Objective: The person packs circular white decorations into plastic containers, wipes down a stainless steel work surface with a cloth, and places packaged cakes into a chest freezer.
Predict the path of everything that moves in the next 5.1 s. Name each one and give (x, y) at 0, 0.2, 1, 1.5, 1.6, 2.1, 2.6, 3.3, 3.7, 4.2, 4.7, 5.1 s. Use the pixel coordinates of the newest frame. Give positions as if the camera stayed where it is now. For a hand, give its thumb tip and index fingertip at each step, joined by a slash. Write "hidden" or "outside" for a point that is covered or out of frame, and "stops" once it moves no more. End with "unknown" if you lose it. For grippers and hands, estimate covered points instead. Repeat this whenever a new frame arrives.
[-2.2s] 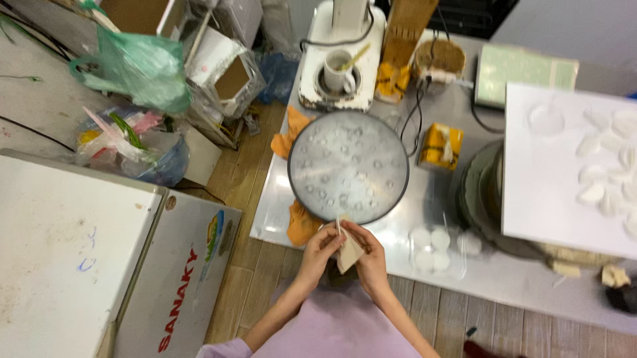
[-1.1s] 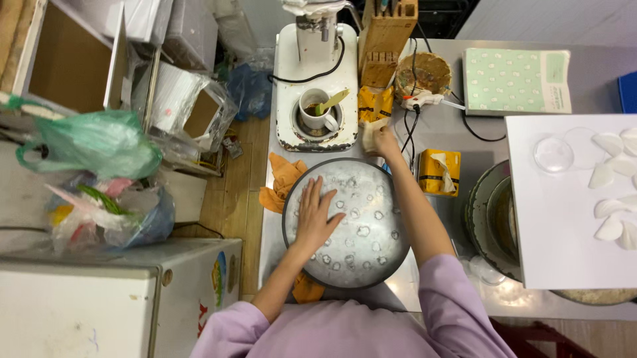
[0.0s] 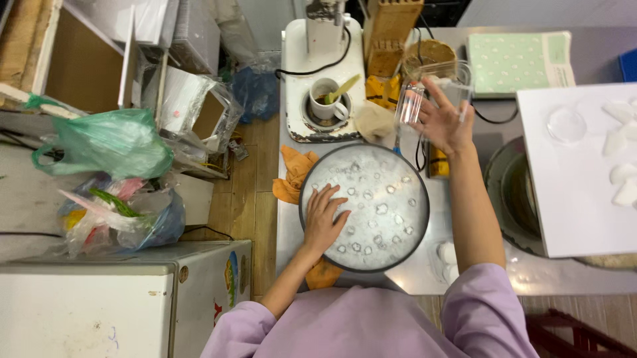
clear square container lid: (435, 96) (469, 187) (455, 261) (446, 262) (446, 262) (451, 263) (454, 261) (433, 265) (432, 259) (428, 257) (456, 265) (492, 293)
clear square container of white discs: (448, 261) (448, 261) (438, 255) (424, 253) (425, 252) (437, 258) (439, 256) (422, 260) (420, 253) (415, 252) (436, 255) (466, 277)
left hand: (348, 212)/(345, 201) (340, 210)/(338, 201) (429, 242)/(426, 231) (407, 247)/(407, 243) (408, 247)/(408, 243) (453, 230)/(446, 231) (430, 228)/(422, 235) (418, 232)/(411, 239) (410, 235)/(405, 236) (396, 234)/(392, 239) (426, 267)/(417, 247) (461, 261)/(464, 246)
right hand: (462, 102)/(423, 82) (513, 202)/(446, 150) (437, 270)/(475, 243) (439, 282)/(466, 249) (440, 281)/(466, 249) (439, 281)/(465, 248) (435, 275)/(465, 246) (462, 244)/(449, 244) (464, 244)/(452, 243) (464, 246)/(454, 236) (505, 260)/(483, 250) (542, 310)/(515, 276)

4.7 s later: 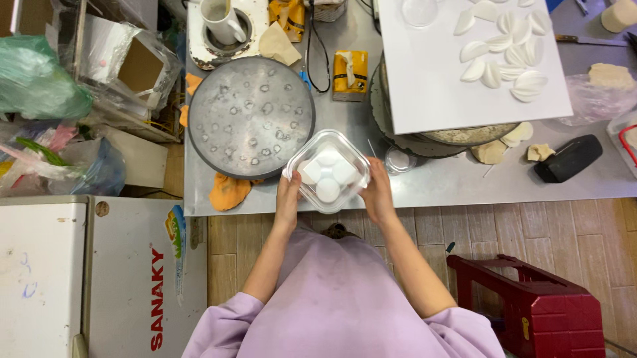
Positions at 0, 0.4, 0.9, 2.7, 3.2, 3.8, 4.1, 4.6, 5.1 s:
clear square container lid: (328, 170) (346, 185) (422, 257) hidden outside (539, 242) (545, 226) (556, 226) (587, 223)
clear square container of white discs: (328, 173) (345, 187) (419, 257) hidden outside (537, 244) (544, 228) (555, 228) (586, 225)
clear plastic bag: hidden hidden hidden hidden hidden outside outside outside (590, 72)
large clear storage box lid: (627, 139) (627, 139) (627, 139) (627, 139) (627, 139) (627, 139) (627, 139) (627, 139) (626, 183)
left hand: (294, 170)/(298, 159) (310, 153)/(326, 146) (389, 239)/(407, 219) outside (569, 347)/(565, 342) (544, 258)/(521, 215) (555, 247)/(519, 213) (580, 256)/(528, 221) (614, 248)/(558, 210)
right hand: (373, 162)/(362, 159) (385, 195)/(377, 174) (467, 301)/(480, 270) outside outside outside outside outside outside

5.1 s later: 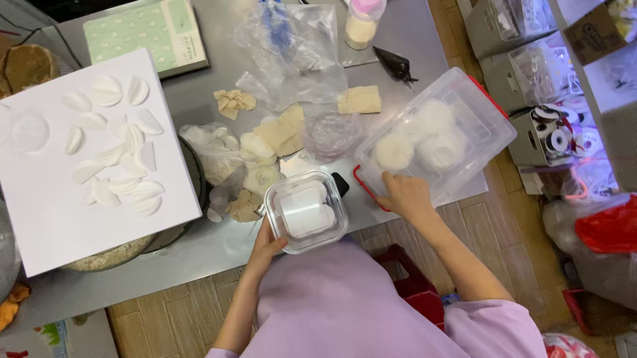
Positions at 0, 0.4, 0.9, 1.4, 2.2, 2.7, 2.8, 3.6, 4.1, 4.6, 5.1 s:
clear square container lid: (306, 210) (321, 185) (409, 171) (401, 180) stops
clear square container of white discs: (306, 212) (322, 187) (410, 173) (403, 182) stops
large clear storage box lid: (438, 137) (429, 140) (567, 126) (583, 165) (570, 161) (562, 158) (561, 158) (561, 158) (559, 160) (557, 161) (560, 168)
cream wafer flower: (393, 152) (393, 152) (393, 152) (393, 152) (395, 141) (388, 141) (387, 141) (389, 139) (407, 122) (411, 117) (388, 170)
left hand: (284, 239)/(277, 203) (291, 217)/(286, 182) (363, 156)/(369, 153) (379, 161)/(378, 160) (386, 144)/(362, 140) (382, 133)/(367, 145) (379, 131)/(372, 141) (383, 149)/(370, 147) (400, 131)/(382, 115) (397, 111)/(398, 111) (385, 139)/(381, 138)
right hand: (377, 201)/(389, 182) (390, 185)/(413, 176) outside outside outside outside outside (636, 207)/(631, 199) (628, 213)/(625, 202) (622, 214)/(619, 204) (628, 217)/(623, 207)

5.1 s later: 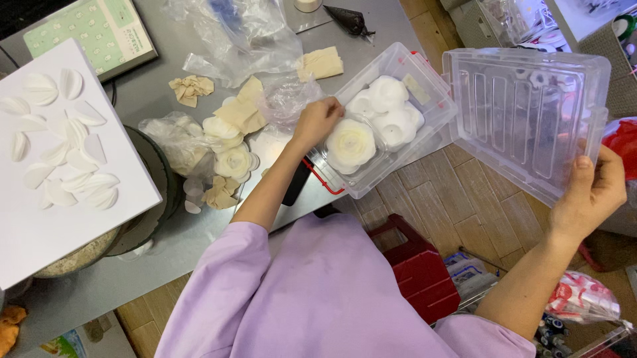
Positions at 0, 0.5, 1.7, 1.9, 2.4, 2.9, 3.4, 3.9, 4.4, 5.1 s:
large clear storage box lid: (527, 117) (523, 108) (517, 114) (508, 119) (533, 121) (520, 132) (540, 118) (391, 127) (382, 131) (376, 128)
cream wafer flower: (350, 144) (356, 145) (344, 143) (344, 143) (355, 150) (383, 99) (377, 101) (369, 118) hidden hidden
left hand: (342, 112)/(340, 111) (349, 173)/(372, 119) (421, 118)/(399, 99) (417, 117)/(408, 94) (348, 172)/(357, 129) (365, 86)/(374, 92) (385, 131)/(384, 111) (312, 181)/(317, 173) (241, 201)/(237, 193) (229, 143)/(213, 132)
right hand: (582, 158)/(581, 149) (570, 153)/(570, 148) (566, 155)/(568, 149) (550, 156)/(556, 151) (575, 166)/(574, 161) (569, 171)/(564, 168) (580, 169)/(581, 163) (353, 193)/(367, 173) (312, 182)/(327, 159) (309, 185)/(320, 162)

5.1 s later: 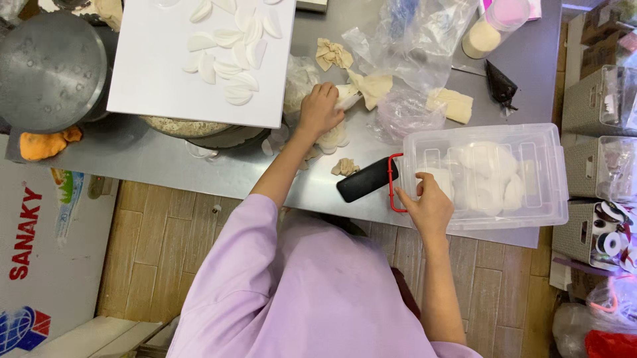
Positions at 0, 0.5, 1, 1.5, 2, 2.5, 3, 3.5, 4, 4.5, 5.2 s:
pinkish plastic bag: (408, 115) (408, 115) (408, 115) (418, 108) (422, 85) (475, 109) (450, 178) (478, 171) (463, 173) (474, 195) (430, 179)
beige paper napkin: (371, 87) (375, 107) stops
white wafer flower: (345, 96) (355, 136) (358, 130) (361, 134) (359, 139) (364, 126) (414, 136) (483, 149) (466, 162) (453, 166) (434, 172)
cream layered wafer flower: (333, 135) (333, 135) (333, 135) (332, 123) (334, 128) (359, 133) (408, 151) (476, 175) (455, 181) (440, 185) (420, 190)
small white wafer flower: hidden hidden (385, 149) (385, 149) (385, 149) (385, 149) (389, 146) (394, 142) (393, 111) (412, 133) (441, 165)
left hand: (341, 113)/(336, 97) (355, 152)/(346, 125) (366, 167)/(381, 135) (337, 132)/(328, 117) (355, 140)/(342, 131) (352, 121)/(348, 120) (461, 165)/(462, 158) (404, 156)/(393, 127) (397, 130)/(391, 111) (464, 201)/(484, 184) (413, 159)/(410, 165)
right hand: (397, 189)/(419, 176) (398, 187)/(420, 174) (400, 187)/(421, 174) (436, 98)/(460, 90) (465, 77)/(464, 67) (532, 113)/(537, 102) (494, 158)/(500, 143) (538, 195)/(546, 183) (516, 198)/(523, 186) (501, 205)/(509, 191) (426, 205)/(464, 178)

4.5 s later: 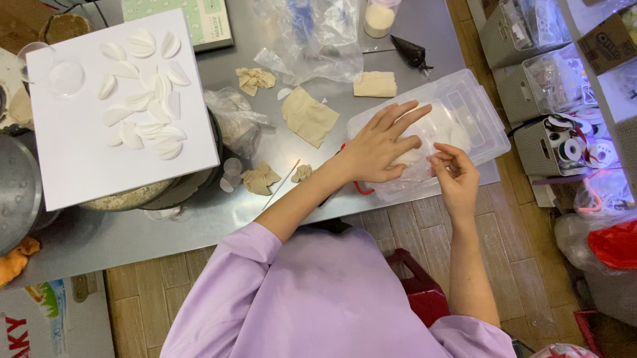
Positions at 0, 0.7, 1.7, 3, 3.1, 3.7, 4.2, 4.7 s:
pinkish plastic bag: (408, 159) (366, 160) (349, 75) (433, 148) (430, 145) stops
white wafer flower: (383, 141) (369, 152) (360, 63) (442, 146) (439, 142) (439, 144) (436, 141) (434, 144)
cream layered wafer flower: (376, 161) (356, 173) (335, 83) (421, 147) (417, 143) stops
small white wafer flower: (339, 123) (374, 143) (368, 57) (462, 147) (457, 142) (458, 146) (453, 142) (450, 144)
small translucent white discs: (230, 174) (230, 174) hidden (287, 85) (278, 84) (303, 87) (327, 89) (330, 98)
left hand: (399, 168)/(408, 146) (345, 146)/(349, 153) (236, 178)/(232, 166) (288, 92)/(283, 86) (283, 91)/(274, 82) (296, 81)/(286, 76) (324, 92)/(324, 81) (323, 95)/(322, 93)
right hand: (433, 159)/(436, 145) (368, 184)/(394, 147) (372, 82)/(383, 68) (457, 162)/(475, 154) (453, 157)/(470, 148) stops

